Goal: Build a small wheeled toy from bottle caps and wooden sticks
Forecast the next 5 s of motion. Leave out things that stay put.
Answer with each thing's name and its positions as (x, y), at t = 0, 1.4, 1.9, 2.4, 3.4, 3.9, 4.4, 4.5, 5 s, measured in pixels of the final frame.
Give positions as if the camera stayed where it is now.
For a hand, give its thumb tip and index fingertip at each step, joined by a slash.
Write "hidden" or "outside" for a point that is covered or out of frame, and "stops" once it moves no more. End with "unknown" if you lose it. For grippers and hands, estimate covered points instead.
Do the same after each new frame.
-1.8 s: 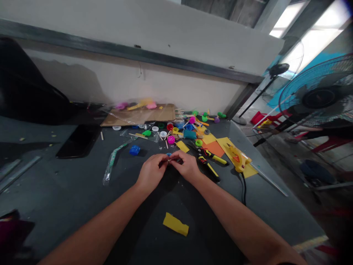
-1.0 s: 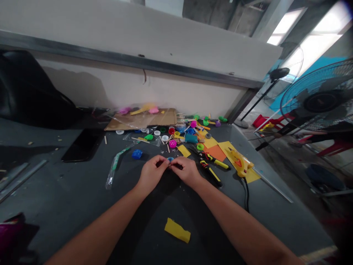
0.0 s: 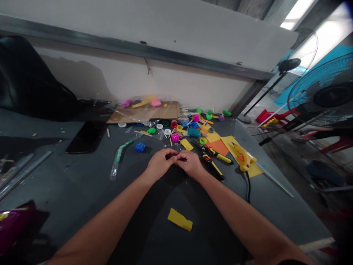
left hand: (176, 158)/(178, 155) (176, 156)/(176, 155) (175, 155)/(177, 155) (176, 155)/(176, 156) (171, 151)/(172, 152) (174, 152)/(175, 154) (176, 154)/(174, 161) (172, 151)/(171, 160) (165, 149)/(164, 160)
right hand: (175, 160)/(177, 164) (174, 159)/(175, 163) (174, 160)/(174, 163) (181, 149)/(180, 148) (177, 154)/(178, 155) (173, 155)/(178, 159) (180, 151)/(180, 153) (183, 148)/(183, 151) (185, 147)/(184, 149)

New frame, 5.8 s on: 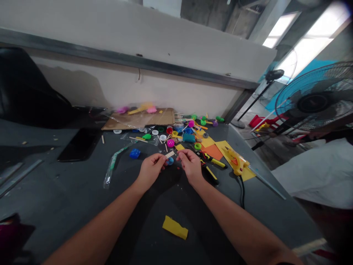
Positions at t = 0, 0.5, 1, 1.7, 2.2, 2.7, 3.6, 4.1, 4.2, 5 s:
short flat wooden stick: (169, 155) (168, 153) stops
yellow hot glue gun: (236, 160) (236, 160) (237, 161) (189, 152) (187, 160) (184, 163) (184, 163) (186, 161) stops
left hand: (167, 157)/(167, 162) (164, 156)/(166, 160) (165, 156)/(165, 160) (159, 154)/(160, 158) (160, 154)/(162, 158) stops
right hand: (181, 153)/(178, 153) (236, 140)/(235, 143) (238, 166)/(241, 169) (186, 158)/(181, 158) (180, 166)/(179, 168) (178, 169)/(179, 172) (178, 170)/(180, 176) (180, 168)/(179, 170) stops

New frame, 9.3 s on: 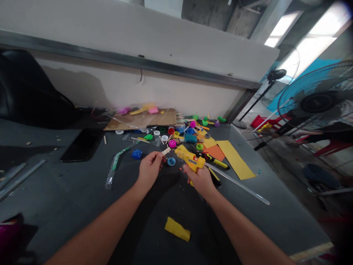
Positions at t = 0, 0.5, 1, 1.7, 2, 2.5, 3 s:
short flat wooden stick: (165, 152) (165, 151) (179, 162) (179, 165) (169, 154) (166, 152) (166, 152)
yellow hot glue gun: (190, 160) (199, 155) (201, 156) (199, 160) (196, 158) (191, 160) hidden
left hand: (163, 154)/(165, 159) (161, 153)/(164, 158) (175, 164)/(177, 166) (176, 167)/(175, 162) (167, 157)/(165, 154) (164, 155)/(163, 152) (164, 155)/(163, 152)
right hand: (184, 166)/(184, 168) (196, 160)/(191, 162) (190, 160)/(190, 160) (187, 163)/(189, 162) (187, 163)/(188, 162) (183, 166)/(184, 166) unknown

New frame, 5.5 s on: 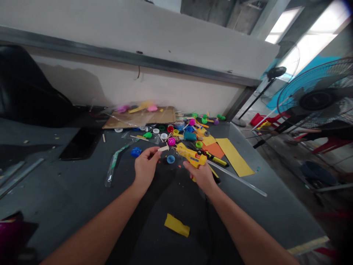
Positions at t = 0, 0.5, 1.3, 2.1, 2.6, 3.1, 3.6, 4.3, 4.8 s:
short flat wooden stick: (163, 149) (164, 149) (160, 146) (162, 148) (164, 150) (169, 153) stops
yellow hot glue gun: (192, 156) (198, 154) (258, 132) (238, 158) stops
left hand: (160, 151)/(160, 148) (161, 150)/(161, 148) (158, 148)/(158, 146) (159, 149)/(159, 147) (160, 150)/(161, 154) (165, 152)/(166, 155) (167, 155)/(167, 151) (165, 155)/(168, 152) (167, 155)/(167, 149)
right hand: (184, 162)/(185, 166) (194, 160)/(190, 161) (257, 142)/(251, 137) (238, 158)/(243, 162) (177, 154)/(178, 145) (170, 155)/(170, 152) (172, 155)/(172, 153) (171, 156)/(171, 155) (174, 154)/(172, 151)

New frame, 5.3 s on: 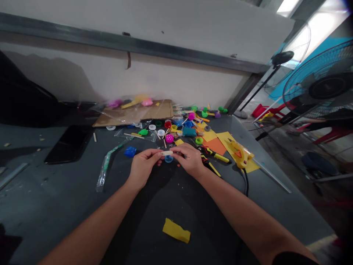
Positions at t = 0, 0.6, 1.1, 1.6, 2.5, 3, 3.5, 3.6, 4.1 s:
short flat wooden stick: (168, 153) (168, 156) (167, 153) (166, 155) (172, 141) (176, 138) (160, 158) stops
dark blue bottle-cap toy body: (130, 152) (130, 152) (130, 152) (130, 152) (129, 151) (151, 156) (150, 159) stops
left hand: (163, 153)/(163, 152) (164, 155)/(163, 159) (161, 151)/(163, 155) (162, 153)/(162, 161) (132, 159)/(136, 144) (155, 160)/(154, 153) (154, 164)/(155, 155) stops
right hand: (172, 154)/(169, 151) (171, 155)/(169, 154) (172, 153)/(170, 150) (170, 155)/(168, 153) (176, 145)/(176, 143) (181, 141)/(180, 139) (166, 159)/(165, 158) stops

